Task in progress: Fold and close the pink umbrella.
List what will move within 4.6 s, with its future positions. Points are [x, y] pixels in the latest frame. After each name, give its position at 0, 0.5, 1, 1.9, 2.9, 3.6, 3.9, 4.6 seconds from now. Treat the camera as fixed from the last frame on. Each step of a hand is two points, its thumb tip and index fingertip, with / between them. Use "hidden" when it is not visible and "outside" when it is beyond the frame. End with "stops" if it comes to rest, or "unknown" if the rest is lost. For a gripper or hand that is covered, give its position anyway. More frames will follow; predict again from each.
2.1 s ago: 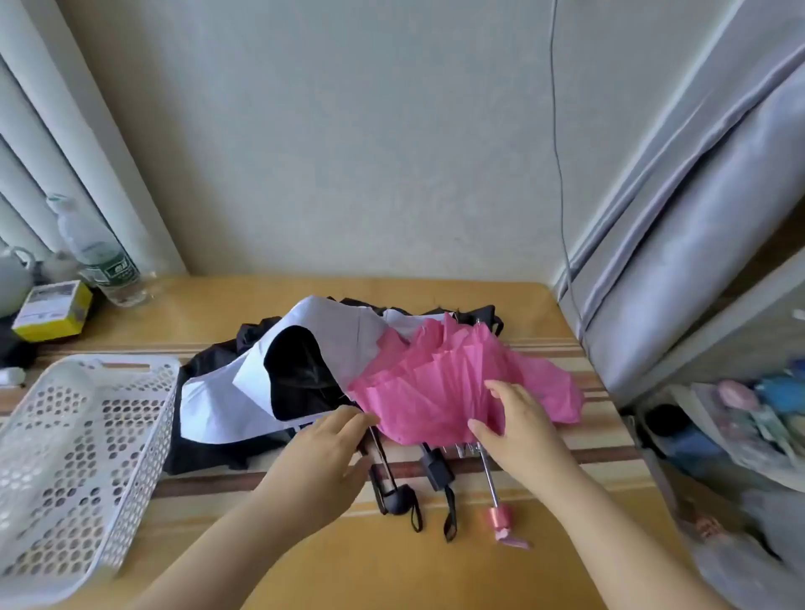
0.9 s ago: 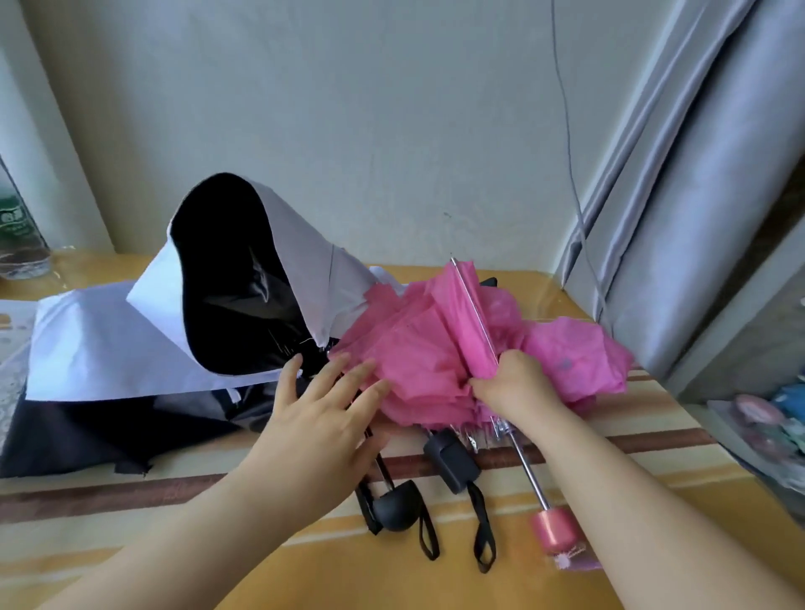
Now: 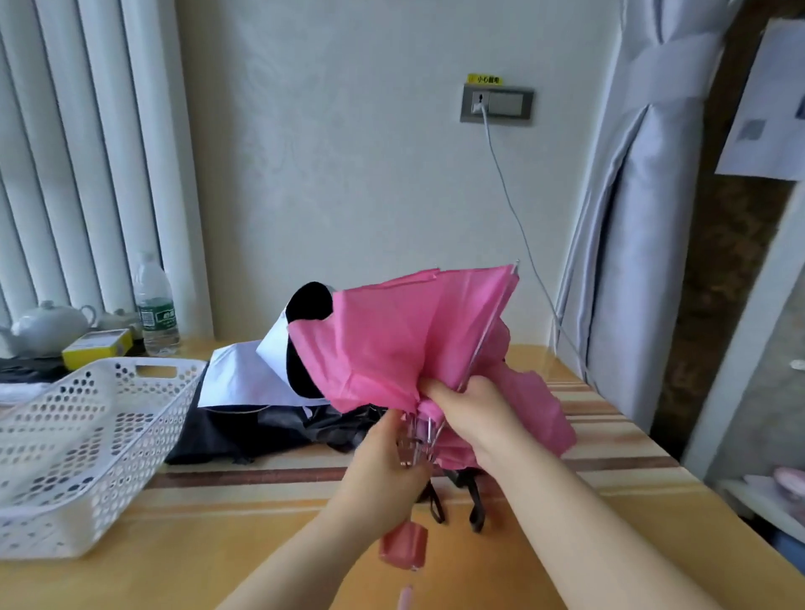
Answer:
pink folding umbrella: [428, 358] [422, 364] [440, 360] [430, 357] [431, 373] [417, 367] [409, 371] [416, 377]
left hand: [426, 454]/[432, 425] [413, 455]/[427, 421] [443, 442]/[452, 412] [437, 435]/[442, 407] [437, 469]/[408, 443] [429, 463]/[418, 427] [416, 456]/[397, 425] [412, 448]/[409, 428]
right hand: [412, 379]/[420, 406] [417, 394]/[417, 357] [431, 395]/[438, 370] [418, 395]/[429, 367] [418, 418]/[433, 389] [423, 420]/[420, 380] [433, 393]/[445, 356] [438, 437]/[437, 401]

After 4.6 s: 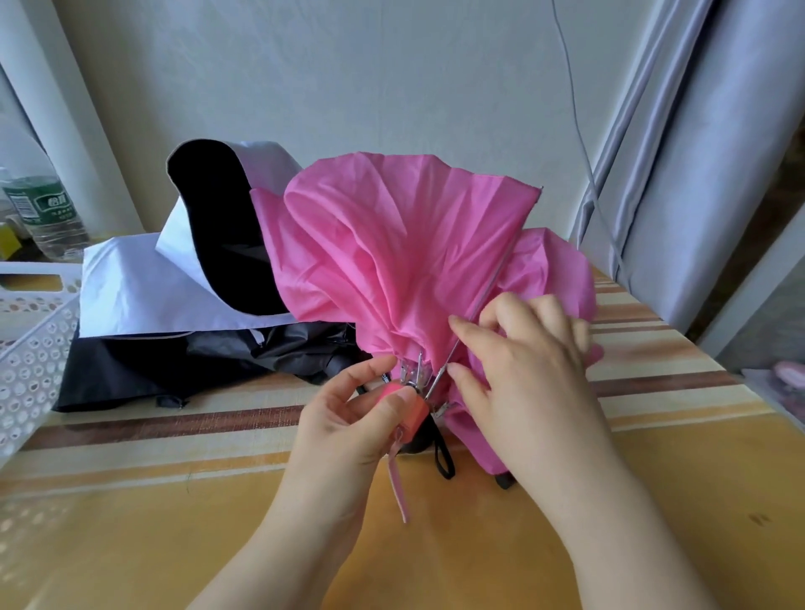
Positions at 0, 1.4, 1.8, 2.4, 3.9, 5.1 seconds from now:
pink folding umbrella: [415, 283] [420, 301] [411, 287] [424, 300] [403, 262] [420, 258]
left hand: [412, 393]/[406, 361] [430, 410]/[400, 363] [429, 412]/[406, 357] [462, 447]/[423, 398] [413, 399]/[417, 378] [435, 447]/[441, 413]
right hand: [448, 370]/[448, 318] [450, 348]/[447, 297] [428, 340]/[420, 306] [427, 361]/[455, 332] [448, 332]/[427, 290] [396, 329]/[445, 249]

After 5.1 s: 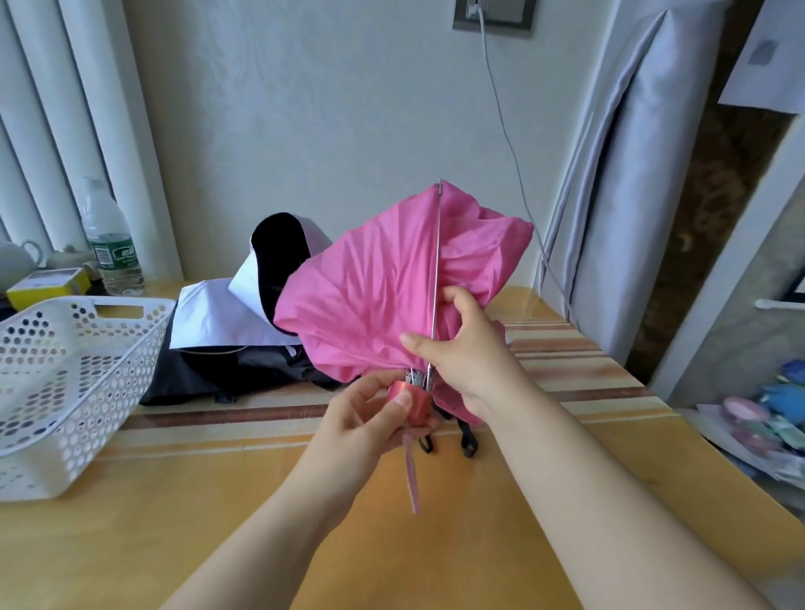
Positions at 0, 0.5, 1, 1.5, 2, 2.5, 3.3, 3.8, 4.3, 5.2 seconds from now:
pink folding umbrella: [409, 292] [405, 305] [405, 287] [394, 283] [382, 292] [383, 289] [385, 303] [377, 306] [355, 216] [330, 313]
left hand: [416, 391]/[421, 381] [421, 405]/[403, 333] [411, 382]/[390, 313] [400, 382]/[386, 317] [399, 387]/[389, 318] [384, 385]/[363, 316] [418, 399]/[389, 314] [389, 364]/[373, 310] [359, 281]/[353, 237] [340, 370]/[317, 328]
right hand: [395, 333]/[423, 288] [393, 349]/[421, 318] [398, 322]/[408, 303] [391, 334]/[397, 295] [374, 356]/[395, 303] [386, 352]/[400, 302] [382, 333]/[416, 280] [444, 315]/[473, 278] [425, 255]/[426, 238] [421, 353]/[424, 315]

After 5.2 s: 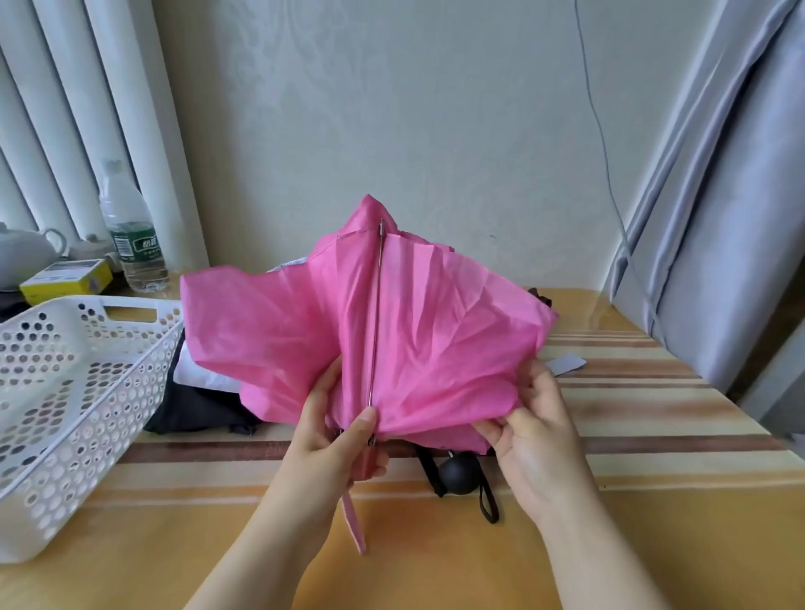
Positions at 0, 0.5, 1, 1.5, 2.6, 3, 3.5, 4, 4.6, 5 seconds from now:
pink folding umbrella: [371, 333] [391, 348] [376, 345] [378, 344] [389, 356] [358, 338] [351, 336] [349, 334] [365, 333] [369, 330]
left hand: [382, 412]/[354, 353] [409, 449]/[376, 357] [388, 430]/[380, 357] [375, 427]/[374, 355] [379, 431]/[367, 352] [353, 412]/[341, 339] [357, 409]/[337, 344] [355, 409]/[335, 341] [385, 424]/[345, 343] [396, 432]/[355, 347]
right hand: [488, 391]/[494, 341] [525, 322]/[554, 292] [499, 322]/[486, 298] [517, 333]/[503, 336] [554, 464]/[505, 464] [573, 353]/[546, 358] [501, 386]/[503, 401] [521, 389]/[521, 371] [446, 224]/[478, 262] [455, 223]/[458, 241]

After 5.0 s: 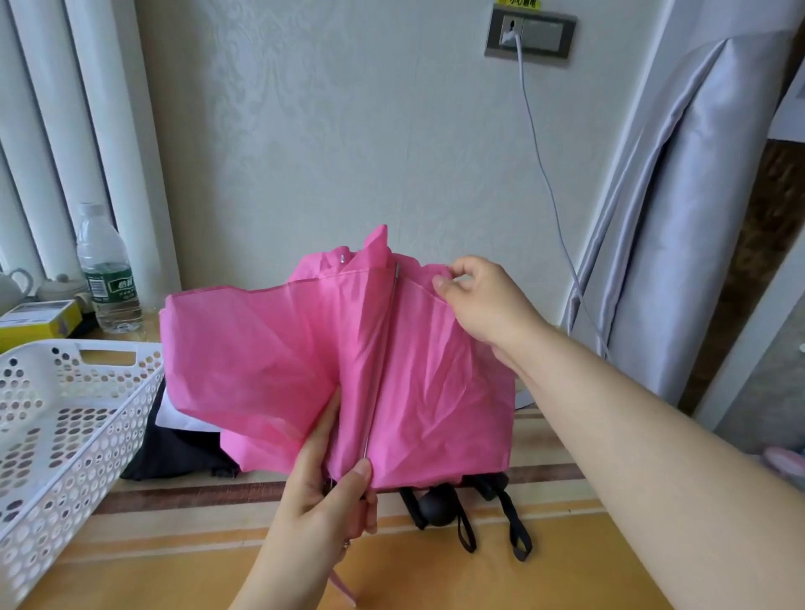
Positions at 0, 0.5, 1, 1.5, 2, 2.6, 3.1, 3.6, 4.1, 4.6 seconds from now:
pink folding umbrella: [355, 371] [372, 376] [375, 376] [387, 380] [392, 385] [390, 384] [377, 386] [371, 384] [368, 378] [370, 376]
left hand: [381, 466]/[343, 388] [375, 473]/[358, 395] [377, 474]/[363, 397] [385, 478]/[373, 402] [387, 481]/[380, 407] [387, 475]/[375, 405] [377, 465]/[387, 443] [374, 473]/[356, 458] [373, 447]/[332, 407] [376, 465]/[341, 387]
right hand: [430, 274]/[433, 289] [425, 264]/[440, 270] [417, 273]/[441, 276] [416, 276]/[427, 271] [421, 299]/[430, 282] [424, 283]/[435, 265] [263, 436]/[333, 364] [446, 385]/[430, 389] [483, 414]/[482, 390] [510, 412]/[487, 338]

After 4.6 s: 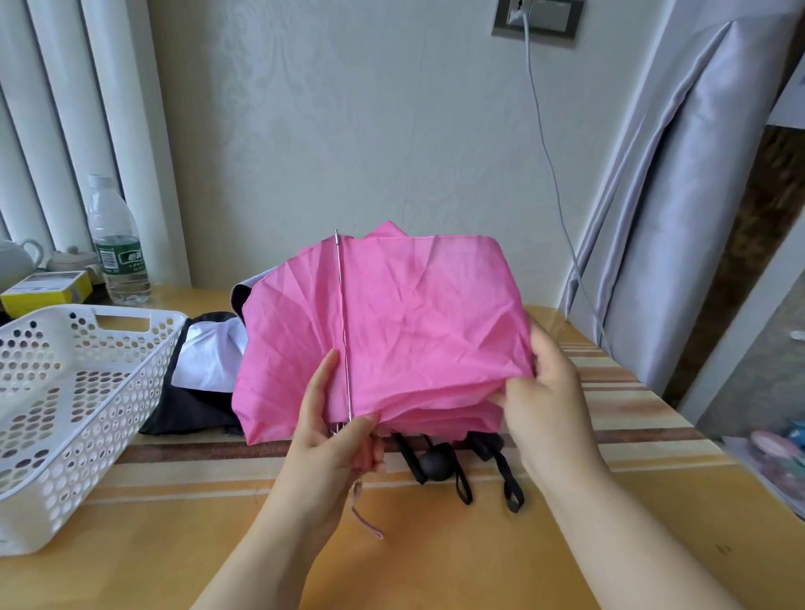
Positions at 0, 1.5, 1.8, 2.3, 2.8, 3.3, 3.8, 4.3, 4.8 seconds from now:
pink folding umbrella: [377, 337] [369, 345] [380, 336] [394, 336] [403, 336] [404, 343] [412, 355] [370, 342] [366, 339]
left hand: [382, 419]/[350, 347] [366, 411]/[341, 357] [386, 415]/[361, 360] [403, 432]/[379, 360] [402, 425]/[384, 366] [405, 431]/[393, 370] [410, 422]/[397, 369] [372, 409]/[360, 353] [362, 405]/[350, 357]
right hand: [508, 372]/[488, 303] [497, 401]/[488, 401] [507, 321]/[538, 289] [412, 237]/[445, 234] [450, 232]/[476, 257] [424, 242]/[458, 241] [440, 246]/[462, 259] [506, 347]/[504, 395] [509, 344]/[507, 382]

